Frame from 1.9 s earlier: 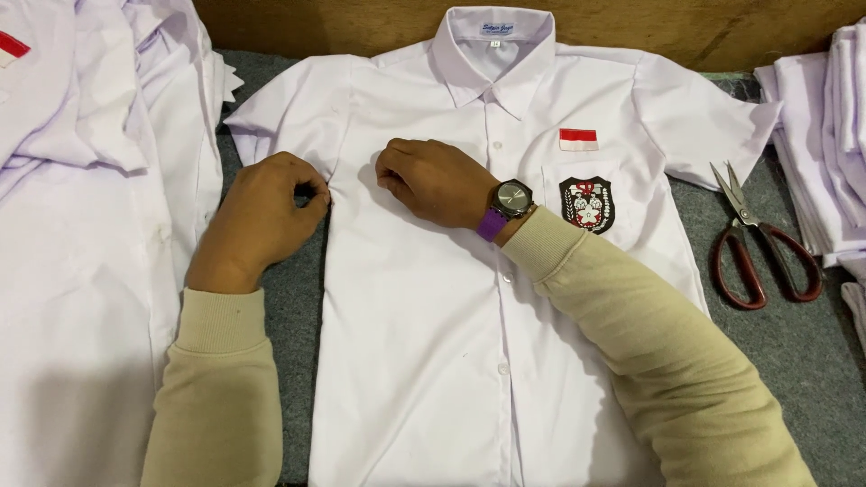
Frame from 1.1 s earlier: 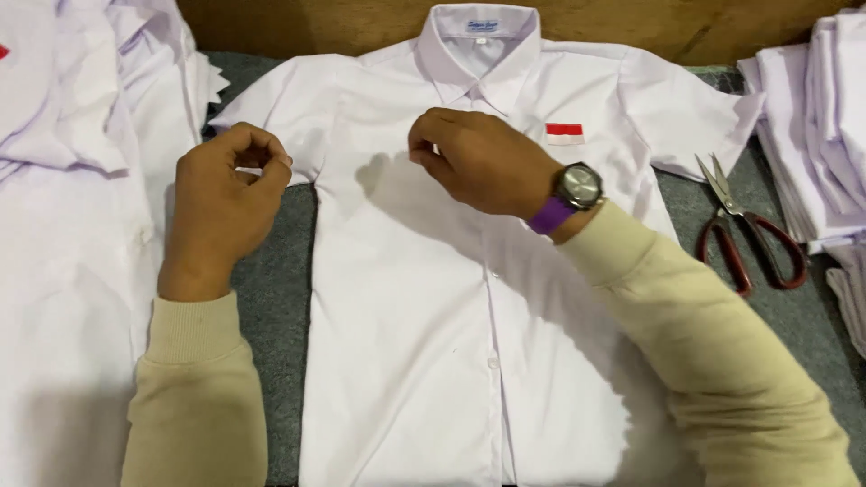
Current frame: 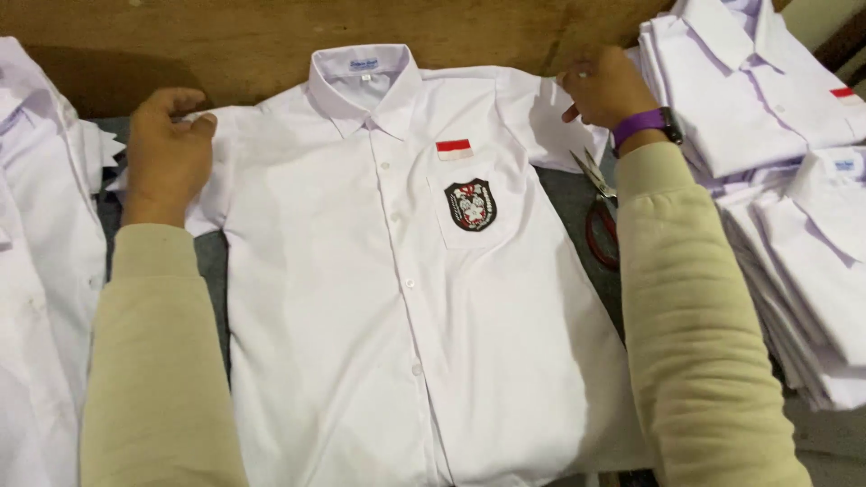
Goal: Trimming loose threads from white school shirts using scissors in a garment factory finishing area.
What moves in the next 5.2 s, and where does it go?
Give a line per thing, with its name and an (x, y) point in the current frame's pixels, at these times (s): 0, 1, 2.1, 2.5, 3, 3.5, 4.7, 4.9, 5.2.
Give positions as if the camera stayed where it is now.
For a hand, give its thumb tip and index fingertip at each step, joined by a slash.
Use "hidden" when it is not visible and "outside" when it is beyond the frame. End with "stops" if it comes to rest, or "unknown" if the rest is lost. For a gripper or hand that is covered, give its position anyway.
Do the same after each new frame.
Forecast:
left hand: (207, 118)/(203, 97) (139, 88)/(144, 85) (379, 213)/(347, 156) (398, 207)/(377, 157) (338, 198)/(313, 165) (412, 246)/(379, 202) (205, 146)/(219, 120) (240, 143)/(238, 132) (224, 132)/(230, 133)
right hand: (569, 77)/(559, 81) outside (393, 167)/(379, 146) (394, 168)/(377, 140) stops

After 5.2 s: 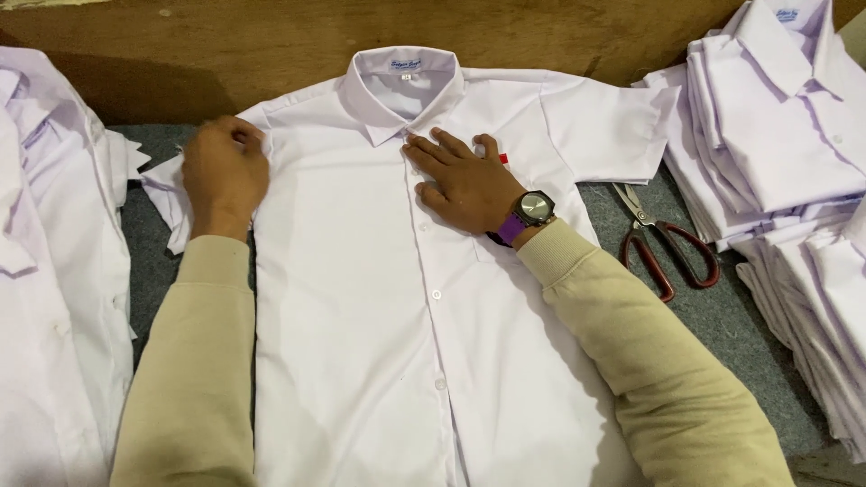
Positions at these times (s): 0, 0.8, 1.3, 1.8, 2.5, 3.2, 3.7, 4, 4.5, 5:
left hand: (249, 141)/(255, 142) (169, 168)/(176, 161) (172, 164)/(135, 116) (123, 136)/(108, 103) (112, 151)/(114, 116) (81, 109)/(85, 69) (93, 140)/(126, 128) (203, 118)/(220, 106) (413, 309)/(440, 285) outside
right hand: (421, 188)/(406, 152) (423, 185)/(406, 148) (422, 185)/(405, 148) (422, 185)/(405, 147) (421, 186)/(404, 147) (420, 185)/(405, 149) (420, 185)/(405, 147) (421, 187)/(407, 149) (513, 247)/(502, 237) outside

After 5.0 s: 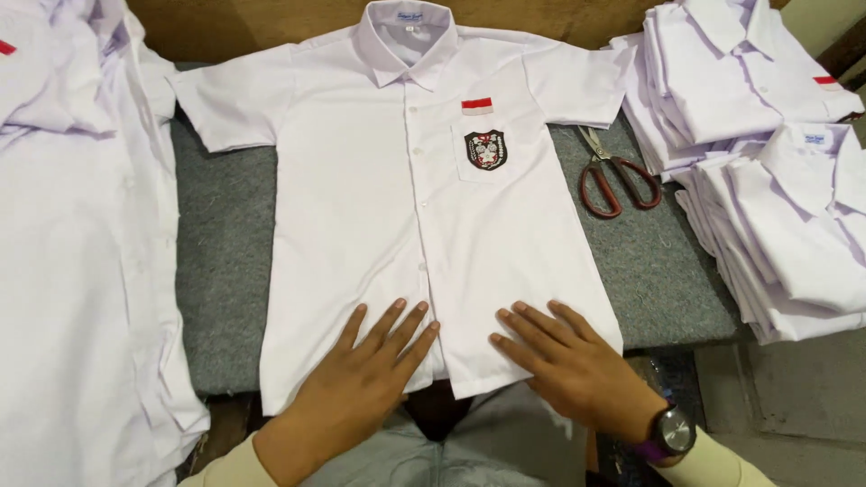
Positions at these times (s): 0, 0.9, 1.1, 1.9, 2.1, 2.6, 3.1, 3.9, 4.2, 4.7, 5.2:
left hand: (402, 383)/(435, 329) (303, 399)/(301, 359) (266, 399)/(238, 357) (297, 431)/(308, 403) (359, 375)/(375, 336) (451, 355)/(451, 351) (451, 364)/(468, 357) (444, 384)/(473, 376) (422, 368)/(448, 363) (388, 194)/(393, 191) (402, 221)/(410, 212)
right hand: (527, 371)/(492, 337) (592, 360)/(597, 316) (630, 351)/(633, 321) (614, 364)/(614, 331) (591, 300)/(588, 275) (419, 145)/(413, 126) (405, 68)/(418, 75) (401, 73)/(414, 72) (410, 57)/(406, 39) (453, 172)/(449, 170) (437, 209)/(426, 194)

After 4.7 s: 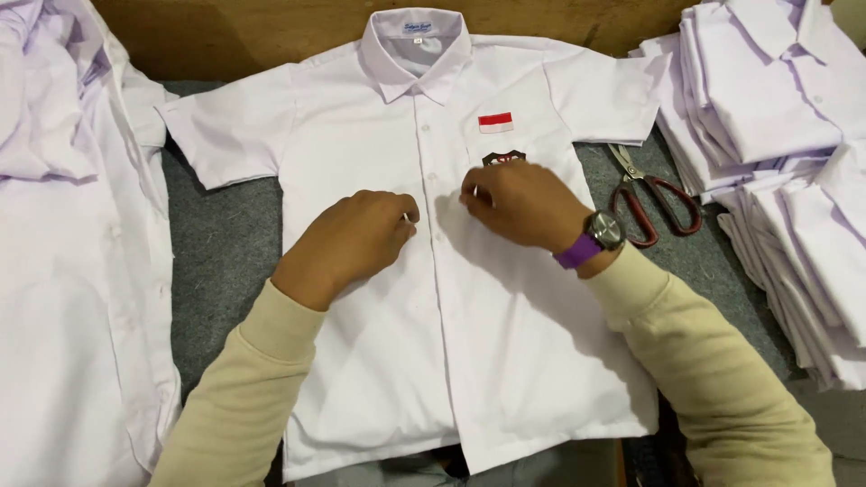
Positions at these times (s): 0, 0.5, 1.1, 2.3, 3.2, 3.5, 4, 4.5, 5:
left hand: (403, 228)/(409, 223) (420, 258)/(427, 246) (414, 216)/(420, 219) (425, 246)/(425, 244) (433, 234)/(439, 244) (432, 234)/(441, 242) (434, 233)/(439, 238) (163, 203)/(140, 138) (426, 301)/(429, 309)
right hand: (474, 200)/(469, 196) (459, 242)/(444, 224) (460, 233)/(447, 219) (463, 226)/(463, 224) (456, 235)/(449, 231) (454, 235)/(447, 230) (453, 234)/(445, 232) (457, 225)/(455, 223) (452, 328)/(462, 320)

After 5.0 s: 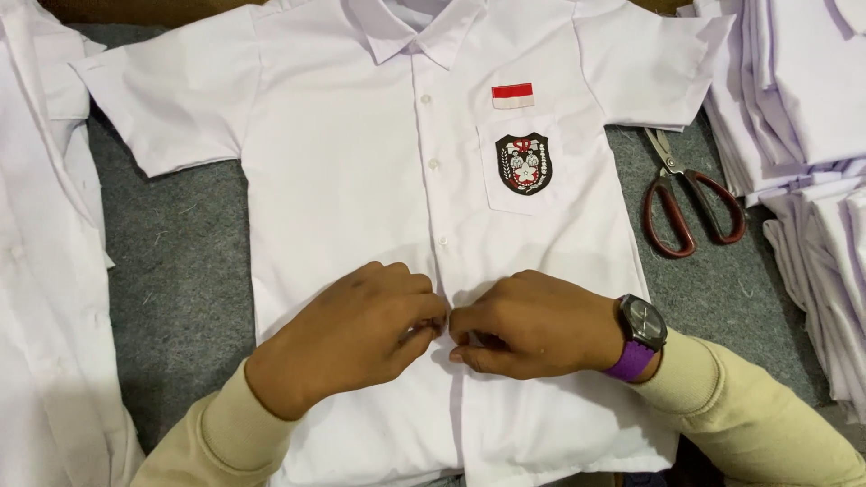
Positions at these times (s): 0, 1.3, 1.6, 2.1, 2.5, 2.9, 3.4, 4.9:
scissors with dark red handles: (679, 185) (679, 185) (679, 185) (679, 185) (686, 190) (706, 241) (605, 321) (579, 305)
left hand: (431, 329)/(434, 336) (470, 334)/(467, 319) (483, 330)/(491, 317) (468, 329)/(470, 315) (479, 329)/(479, 322) (483, 339)/(475, 321) (471, 339)/(469, 320) (465, 331)/(461, 287)
right hand: (461, 361)/(471, 348) (501, 328)/(468, 289) (495, 336)/(471, 291) (698, 197)/(722, 159) (680, 202)/(707, 171) (688, 271)/(720, 233) (627, 365)/(572, 321) (615, 332)/(587, 334)

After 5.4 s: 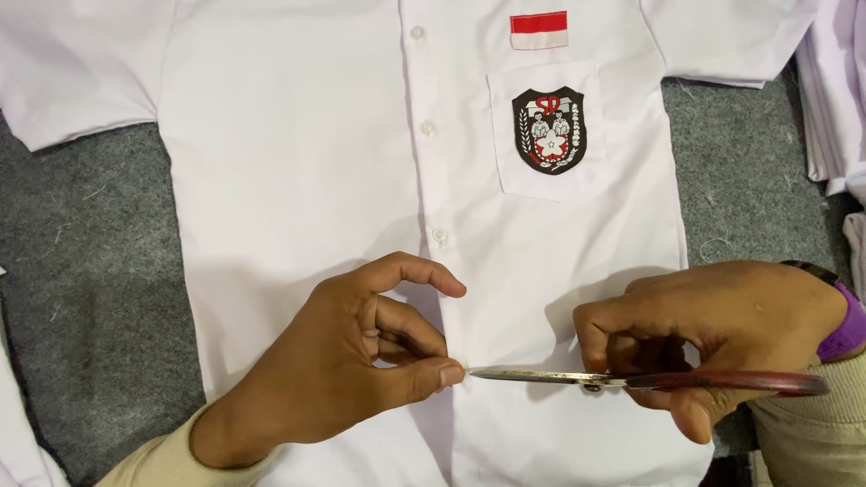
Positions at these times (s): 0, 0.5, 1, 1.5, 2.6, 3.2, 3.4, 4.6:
scissors with dark red handles: (636, 381) (632, 375) (625, 374) (618, 368) (606, 363) (567, 351) (566, 353) (561, 362)
left hand: (463, 378)/(462, 307) (463, 380)/(465, 304) (463, 375)/(464, 306) (463, 372)/(464, 305) (458, 365)/(456, 296) (459, 358)/(458, 276) (457, 357)/(457, 289) (462, 365)/(448, 283)
right hand: (691, 435)/(627, 388) (663, 433)/(627, 383) (676, 423)/(600, 386) (666, 420)/(588, 380) (611, 392)/(568, 387) (578, 362)/(532, 388) (580, 367)/(542, 404) (578, 374)/(536, 409)

